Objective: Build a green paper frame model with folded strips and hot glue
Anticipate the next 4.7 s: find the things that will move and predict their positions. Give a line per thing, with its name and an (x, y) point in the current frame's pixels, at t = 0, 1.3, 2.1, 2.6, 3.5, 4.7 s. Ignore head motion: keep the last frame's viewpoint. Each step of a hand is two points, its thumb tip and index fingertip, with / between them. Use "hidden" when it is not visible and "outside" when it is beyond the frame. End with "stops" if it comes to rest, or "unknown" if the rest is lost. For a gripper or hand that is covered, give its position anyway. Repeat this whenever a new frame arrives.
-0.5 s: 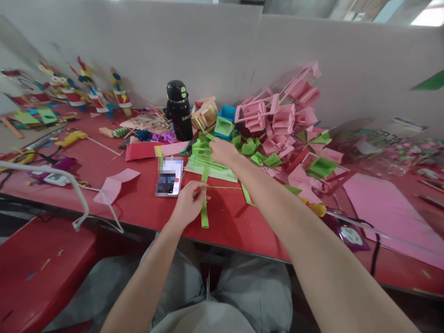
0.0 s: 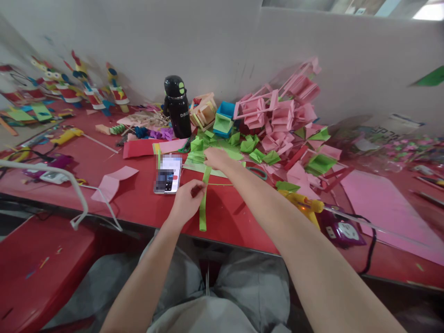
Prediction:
bent folded green paper strip: (247, 191) (247, 191) (247, 191) (247, 191) (253, 206) (240, 200)
narrow green paper strip: hidden (218, 179) (211, 173) (230, 203) (226, 214) (226, 214)
narrow green paper strip: hidden hidden (239, 131) (238, 156) (235, 208) (213, 182)
left hand: (203, 190)/(206, 189) (198, 183)/(200, 185) (186, 176)/(187, 180) (200, 187)/(204, 190) (210, 198)/(210, 197) (195, 190)/(195, 190)
right hand: (206, 162)/(206, 161) (241, 179)/(241, 179) (242, 146)/(242, 142) (237, 180)/(232, 180) (264, 209)/(259, 204) (258, 206)/(256, 207)

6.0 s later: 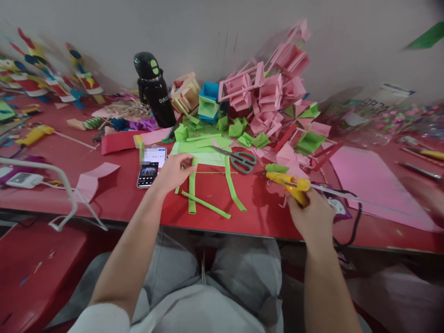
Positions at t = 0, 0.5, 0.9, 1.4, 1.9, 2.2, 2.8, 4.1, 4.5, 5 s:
yellow hot glue gun: (293, 186) (232, 165) (218, 168) (217, 167) (219, 168) (243, 165) (251, 169) (256, 172) (273, 179) (302, 199)
bent folded green paper strip: (230, 185) (230, 185) (230, 185) (230, 185) (230, 185) (230, 185) (230, 185) (228, 177) (227, 174) (233, 175)
right hand: (288, 193)/(296, 190) (232, 175)/(234, 173) (225, 178)/(224, 171) (226, 176)/(224, 171) (231, 175)/(228, 168) (243, 175)/(247, 169) (256, 178)/(256, 173) (257, 180)/(260, 176) (268, 186)/(274, 186) (289, 204)/(301, 205)

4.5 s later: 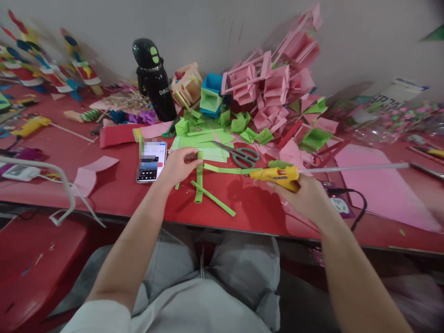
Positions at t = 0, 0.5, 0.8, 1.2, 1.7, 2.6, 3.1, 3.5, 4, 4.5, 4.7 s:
yellow hot glue gun: (279, 176) (307, 197) (306, 196) (301, 197) stops
bent folded green paper strip: (229, 170) (234, 171) (234, 171) (234, 171) (234, 171) (228, 171) (232, 159) (246, 188) (244, 183) (244, 197) (244, 197)
narrow green paper strip: (178, 185) (177, 186) (177, 185) (177, 186) (176, 186) (177, 186) (177, 187) (177, 186) (181, 171) (179, 160) (172, 148)
left hand: (203, 161)/(202, 156) (202, 161)/(201, 157) (201, 161)/(201, 155) (201, 162)/(202, 158) (200, 161)/(202, 157) (200, 161)/(202, 159) (200, 161)/(202, 158) (200, 161)/(202, 158) (184, 156)/(188, 147) (178, 179)/(175, 186) (176, 172)/(175, 181)
right hand: (270, 183)/(277, 183) (292, 202)/(304, 203) (302, 209)/(338, 202) (273, 219)/(272, 215) (257, 185)/(257, 183) (259, 183)/(255, 183) (270, 147)/(264, 149) (251, 157)/(248, 159) (248, 153)/(247, 153) (232, 164)/(232, 165) (217, 167)/(214, 170)

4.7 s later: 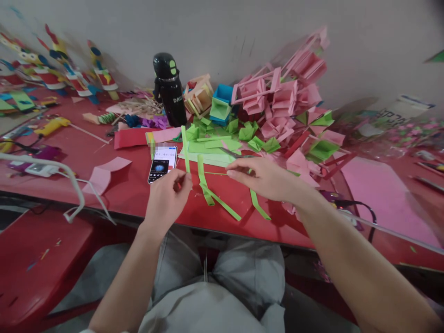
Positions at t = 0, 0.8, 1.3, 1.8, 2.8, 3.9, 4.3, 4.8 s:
bent folded green paper strip: (256, 202) (256, 202) (256, 202) (256, 202) (254, 190) (249, 190) stops
narrow green paper strip: (186, 153) (217, 173) (218, 174) (218, 175) (229, 176) (229, 177) (241, 179) (242, 178)
left hand: (189, 176)/(187, 185) (203, 166)/(205, 161) (206, 166)/(211, 158) (206, 166)/(211, 158) (208, 172)/(210, 159) (209, 172)/(210, 155) (234, 176)/(239, 176) (234, 178)/(237, 182)
right hand: (229, 173)/(225, 175) (233, 176)/(224, 176) (231, 175)/(225, 177) (231, 175)/(225, 177) (248, 159)/(239, 160) (251, 163)/(243, 166) stops

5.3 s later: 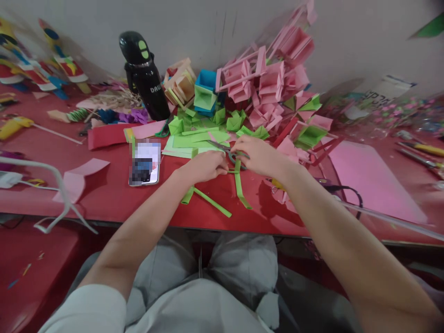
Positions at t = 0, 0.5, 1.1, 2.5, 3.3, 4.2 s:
yellow hot glue gun: (277, 184) (277, 184) (277, 184) (301, 177) (211, 169) (210, 171)
narrow green paper strip: (211, 202) (211, 202) (198, 186) (193, 161) (185, 158) (197, 167)
narrow green paper strip: (231, 171) (216, 170) stops
left hand: (224, 171)/(227, 175) (176, 178)/(181, 174) (175, 183)/(179, 175) (176, 178)/(174, 175) (173, 173)/(172, 173) (184, 179)/(184, 179)
right hand: (239, 156)/(230, 157) (251, 187)/(241, 190) (208, 192)/(212, 195) (295, 192)/(301, 182) (222, 180)/(219, 165) (224, 180)/(220, 167)

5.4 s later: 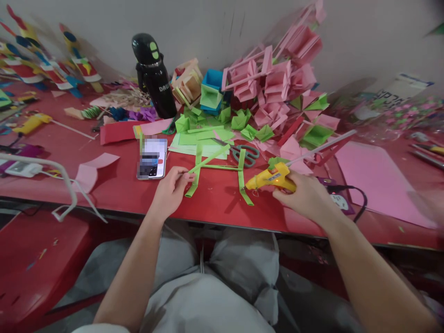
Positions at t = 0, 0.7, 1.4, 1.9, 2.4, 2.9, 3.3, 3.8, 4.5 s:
yellow hot glue gun: (272, 178) (273, 178) (290, 180) (294, 179) stops
narrow green paper strip: (209, 159) (209, 160) (210, 159) (216, 169) (215, 177) (215, 181) (206, 180) (207, 183) (218, 186)
left hand: (189, 174)/(189, 175) (189, 175)/(189, 175) (189, 174)/(188, 175) (190, 177)/(191, 176) (191, 179)/(194, 176) (193, 180)/(196, 179) (191, 180)/(193, 175) (189, 195)/(194, 191) (186, 192)/(197, 180)
right hand: (276, 189)/(277, 181) (277, 188)/(276, 180) (279, 190)/(289, 182) (286, 186)/(295, 185) (292, 197)/(289, 190) (234, 182)/(228, 181) (213, 180)/(209, 182) (215, 184)/(211, 186) (238, 176)/(230, 178)

